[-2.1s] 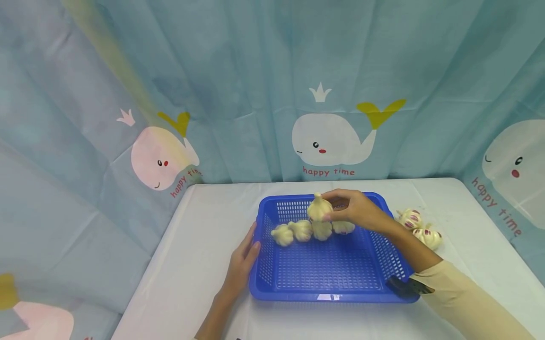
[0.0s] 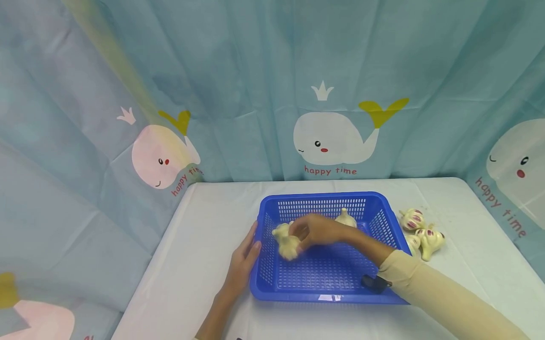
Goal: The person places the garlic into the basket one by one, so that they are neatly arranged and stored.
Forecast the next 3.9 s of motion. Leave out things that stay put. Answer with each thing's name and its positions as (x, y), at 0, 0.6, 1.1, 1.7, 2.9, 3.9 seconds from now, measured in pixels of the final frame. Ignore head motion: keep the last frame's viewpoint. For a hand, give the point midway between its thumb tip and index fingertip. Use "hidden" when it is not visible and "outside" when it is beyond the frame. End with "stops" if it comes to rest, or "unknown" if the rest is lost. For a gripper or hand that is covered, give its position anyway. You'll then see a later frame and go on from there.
right hand: (288, 247) (286, 251) (287, 253) (287, 250) (303, 222) (361, 217)

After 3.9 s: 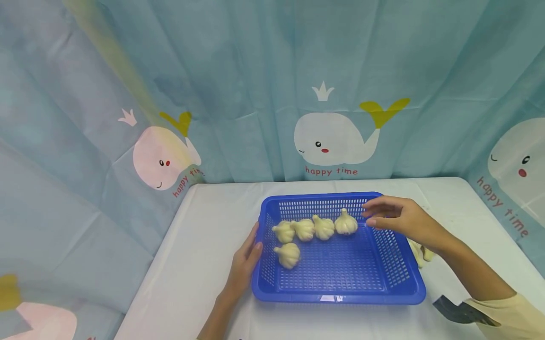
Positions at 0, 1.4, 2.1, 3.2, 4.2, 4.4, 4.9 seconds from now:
white garlic bulb with purple streaks: (428, 251) (428, 251) (428, 251) (430, 239) (439, 234) (438, 233) (435, 227)
right hand: (363, 217) (428, 223) (433, 229) (433, 235) (436, 228) (435, 228) (432, 224)

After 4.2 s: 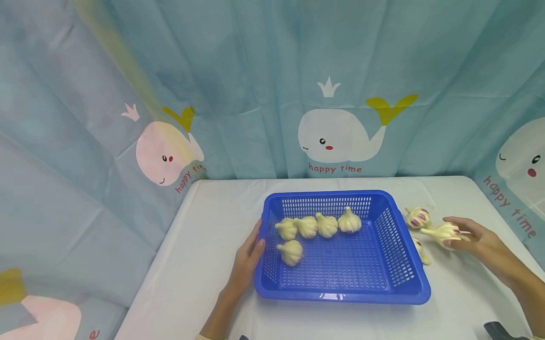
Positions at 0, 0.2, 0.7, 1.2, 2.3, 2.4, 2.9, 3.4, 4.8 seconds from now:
white garlic bulb with purple streaks: (447, 234) (447, 233) (444, 227) (436, 218) (419, 203) (416, 202) (400, 196) (386, 192) (347, 194)
right hand: (442, 228) (441, 228) (438, 223) (435, 215) (419, 200) (417, 198) (402, 195) (386, 191) (340, 193)

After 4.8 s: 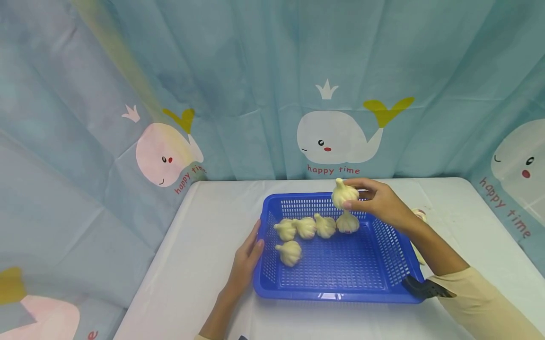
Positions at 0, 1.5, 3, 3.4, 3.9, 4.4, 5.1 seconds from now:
white garlic bulb with purple streaks: (345, 195) (321, 219) (312, 242) (311, 245) stops
right hand: (339, 194) (314, 218) (308, 244) (308, 246) (310, 252) (307, 248) (312, 229)

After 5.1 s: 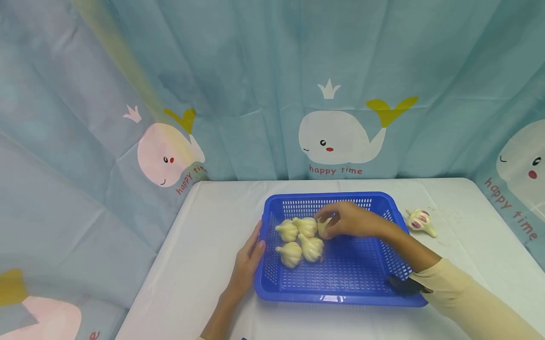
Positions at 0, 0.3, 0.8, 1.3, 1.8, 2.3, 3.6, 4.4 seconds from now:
right hand: (314, 230) (322, 223) (347, 218) (373, 217) (396, 217) (410, 223) (408, 247) (420, 238)

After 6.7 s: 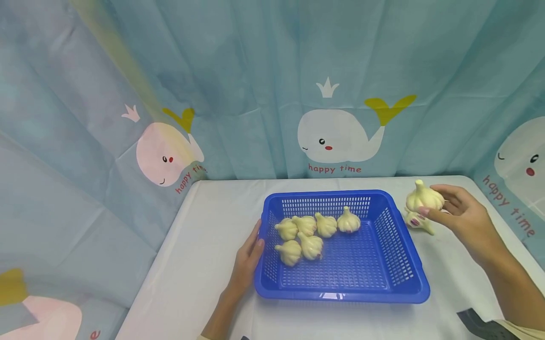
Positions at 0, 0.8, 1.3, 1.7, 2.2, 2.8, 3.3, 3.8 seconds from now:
white garlic bulb with purple streaks: (424, 199) (408, 187) (393, 180) (382, 178) (370, 180) (355, 188) (345, 196) (338, 208)
right hand: (425, 198) (409, 187) (393, 180) (381, 177) (368, 178) (351, 186) (341, 194) (334, 207)

